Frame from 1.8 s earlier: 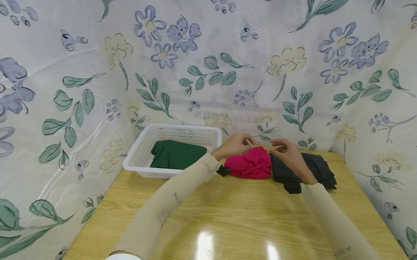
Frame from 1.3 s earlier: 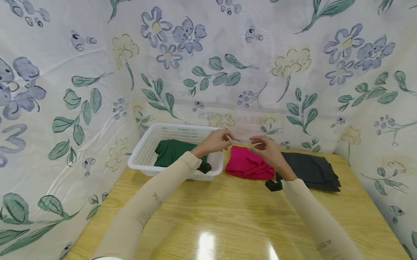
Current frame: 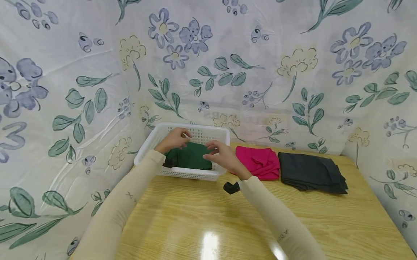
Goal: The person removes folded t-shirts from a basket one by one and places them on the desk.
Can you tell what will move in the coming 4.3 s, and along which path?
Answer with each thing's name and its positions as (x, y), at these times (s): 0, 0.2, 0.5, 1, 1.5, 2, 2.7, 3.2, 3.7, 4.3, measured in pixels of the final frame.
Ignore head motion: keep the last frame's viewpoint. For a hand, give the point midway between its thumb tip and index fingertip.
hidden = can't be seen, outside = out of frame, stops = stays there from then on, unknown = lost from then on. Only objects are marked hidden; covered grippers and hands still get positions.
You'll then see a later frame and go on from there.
folded dark green t-shirt: (189, 157) (189, 157) (189, 157) (189, 157) (186, 154) (186, 154) (187, 155) (187, 154) (187, 150) (191, 145)
left hand: (182, 138) (176, 137) (168, 138) (161, 141) (161, 144) (163, 146) (166, 148) (167, 148) (166, 142) (169, 138)

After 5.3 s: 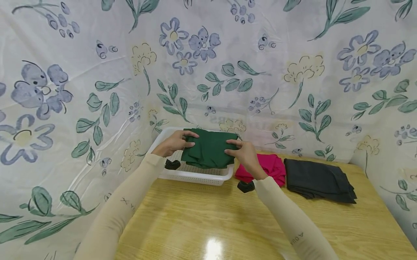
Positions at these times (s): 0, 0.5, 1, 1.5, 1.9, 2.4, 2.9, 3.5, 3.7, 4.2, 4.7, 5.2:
folded dark green t-shirt: (208, 148) (216, 148) (226, 150) (237, 154) (246, 159) (259, 165) (268, 175) (278, 189) (281, 192) (284, 201) (282, 203) (280, 205)
left hand: (187, 140) (192, 140) (203, 141) (213, 146) (222, 151) (234, 157) (242, 166) (252, 180) (254, 184) (255, 193) (252, 197) (249, 199)
right hand: (215, 146) (222, 146) (234, 148) (244, 152) (254, 157) (266, 164) (276, 173) (286, 187) (288, 190) (291, 197) (290, 203) (289, 207)

